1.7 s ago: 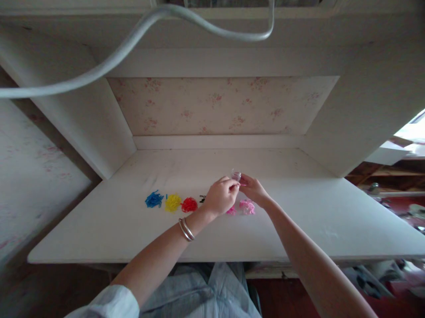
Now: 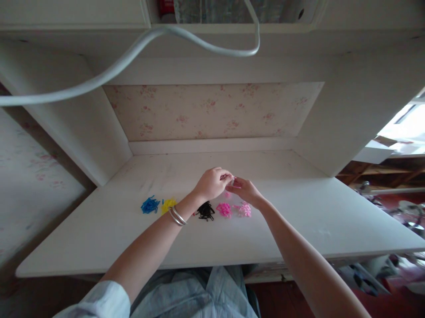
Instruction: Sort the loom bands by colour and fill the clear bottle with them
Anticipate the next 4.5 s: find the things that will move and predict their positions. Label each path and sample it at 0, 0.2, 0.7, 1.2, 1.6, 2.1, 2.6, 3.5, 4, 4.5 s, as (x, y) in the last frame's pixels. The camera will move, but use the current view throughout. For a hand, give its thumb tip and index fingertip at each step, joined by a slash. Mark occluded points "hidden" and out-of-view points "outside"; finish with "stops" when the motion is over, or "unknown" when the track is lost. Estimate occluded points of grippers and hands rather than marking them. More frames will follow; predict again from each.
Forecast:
pinch of pale pink loom bands: hidden hidden hidden hidden (249, 211) (250, 199) (228, 176) hidden hidden hidden
pinch of pale pink loom bands: hidden hidden hidden hidden hidden hidden hidden (244, 204) (251, 201) (230, 175)
left hand: (232, 176)/(233, 178) (230, 169)/(231, 170) (231, 175)/(231, 171) (233, 183)/(229, 174) stops
right hand: (227, 188)/(225, 182) (227, 188)/(226, 182) (228, 188)/(226, 181) (237, 193)/(235, 187) (252, 217)/(249, 214) (254, 198)/(252, 201) (232, 175)/(230, 180) (251, 205)/(245, 202) (254, 200)/(252, 204) (234, 174)/(230, 177)

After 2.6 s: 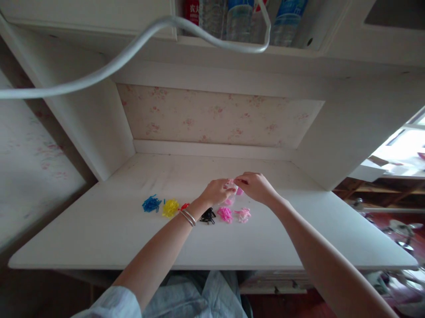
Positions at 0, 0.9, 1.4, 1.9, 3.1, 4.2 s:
small clear bottle: (230, 193) (230, 193) (229, 193) (230, 194) (243, 191) (242, 192)
pinch of pale pink loom bands: hidden (245, 210) (252, 207) (234, 180) hidden hidden
left hand: (236, 190)/(236, 182) (236, 190)/(235, 181) (237, 190)/(235, 181) (237, 191)/(236, 182) (238, 213)/(233, 212) (245, 215)/(240, 212)
right hand: (237, 180)/(234, 185) (252, 211)/(245, 208) (255, 206)/(253, 210) (238, 179)/(234, 182) (239, 186)/(240, 178) (239, 189)/(239, 183)

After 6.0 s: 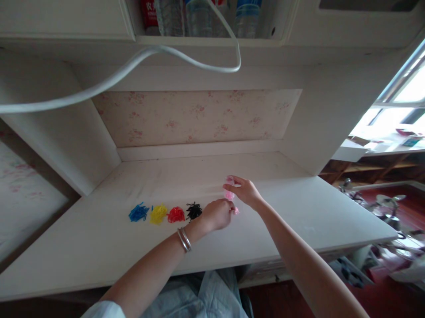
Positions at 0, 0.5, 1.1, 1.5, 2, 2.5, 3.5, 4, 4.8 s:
pinch of pale pink loom bands: (236, 210) (230, 180) (229, 175) hidden hidden hidden hidden hidden hidden
pinch of pale pink loom bands: hidden hidden hidden hidden hidden hidden (236, 209) (234, 206) (235, 198)
left hand: (237, 211)/(235, 214) (230, 180)/(231, 182) (227, 171)/(228, 176) (217, 184)/(218, 182) (221, 177)/(222, 179) (222, 162)/(222, 163) (232, 186)/(229, 171) (232, 186)/(230, 178) (231, 187)/(230, 178)
right hand: (226, 185)/(226, 180) (227, 186)/(225, 181) (226, 185)/(226, 179) (229, 185)/(230, 178) (231, 182)/(232, 177) (227, 185)/(228, 178) (240, 207)/(237, 203) (238, 207)/(235, 209) (239, 199)/(237, 200)

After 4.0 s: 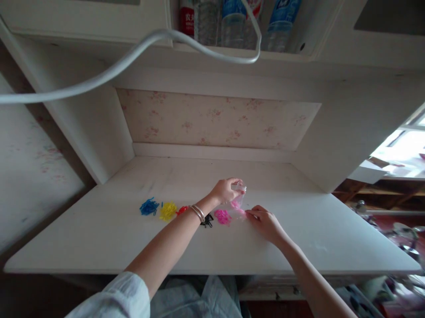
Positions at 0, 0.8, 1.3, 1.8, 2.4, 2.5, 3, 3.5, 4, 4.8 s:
pinch of pale pink loom bands: (244, 213) (246, 205) (247, 181) (244, 184) hidden hidden hidden hidden hidden hidden
pinch of pale pink loom bands: hidden hidden hidden hidden (246, 214) (246, 213) (252, 185) hidden hidden hidden
left hand: (245, 192)/(243, 184) (245, 193)/(243, 184) (244, 192)/(243, 182) (244, 192)/(243, 183) (244, 193)/(244, 184) (245, 192)/(244, 184) (244, 192)/(243, 183) (244, 193)/(244, 182) (242, 192)/(238, 185) (246, 207)/(244, 208)
right hand: (249, 214)/(244, 216) (250, 206)/(248, 207) (252, 184)/(250, 185) (249, 184)/(246, 184) (251, 214)/(247, 216) (251, 213)/(247, 215) (259, 187)/(254, 186) (245, 187)/(243, 180) (239, 195)/(238, 187) (240, 194)/(239, 186)

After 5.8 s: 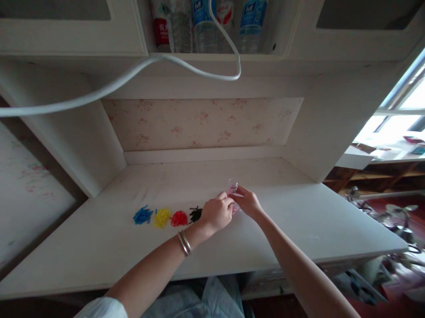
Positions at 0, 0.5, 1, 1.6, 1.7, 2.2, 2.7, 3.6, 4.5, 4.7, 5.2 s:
pale pink loom band: hidden (234, 211) (226, 179) hidden hidden hidden hidden hidden hidden hidden hidden
pale pink loom band: hidden hidden hidden hidden hidden hidden hidden (233, 210) (241, 184) (230, 182) hidden
left hand: (232, 204)/(234, 205) (232, 211)/(232, 212) (222, 180)/(223, 181) (235, 190)/(232, 177) (233, 189)/(230, 179) (233, 191)/(230, 183) (232, 191)/(230, 182) (233, 191)/(230, 182) (231, 192)/(229, 183) (232, 191)/(231, 184) (232, 198)/(234, 187)
right hand: (230, 195)/(229, 192) (231, 196)/(230, 191) (229, 197)/(227, 191) (227, 197)/(226, 191) (229, 200)/(227, 190) (238, 210)/(236, 211) (242, 182)/(241, 183) (237, 215)/(233, 215) (244, 186)/(242, 185) (233, 181)/(231, 181) (230, 192)/(226, 186)

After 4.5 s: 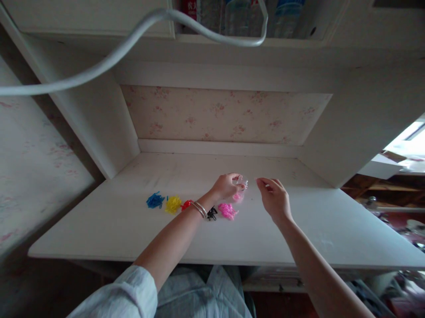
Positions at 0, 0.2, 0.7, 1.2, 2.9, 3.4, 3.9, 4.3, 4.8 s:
pale pink loom band: (256, 180) (244, 177) hidden hidden hidden hidden hidden hidden hidden
left hand: (245, 187)/(243, 178) (245, 187)/(244, 179) (246, 193)/(247, 182) (237, 212)/(235, 207) (248, 180)/(249, 181) (215, 203)/(216, 201) (220, 195)/(220, 194) (218, 197)/(219, 198) (221, 198)/(221, 199)
right hand: (259, 183)/(257, 182) (248, 176)/(245, 176) (244, 187)/(240, 181) (237, 196)/(241, 189) (238, 203)/(240, 197) stops

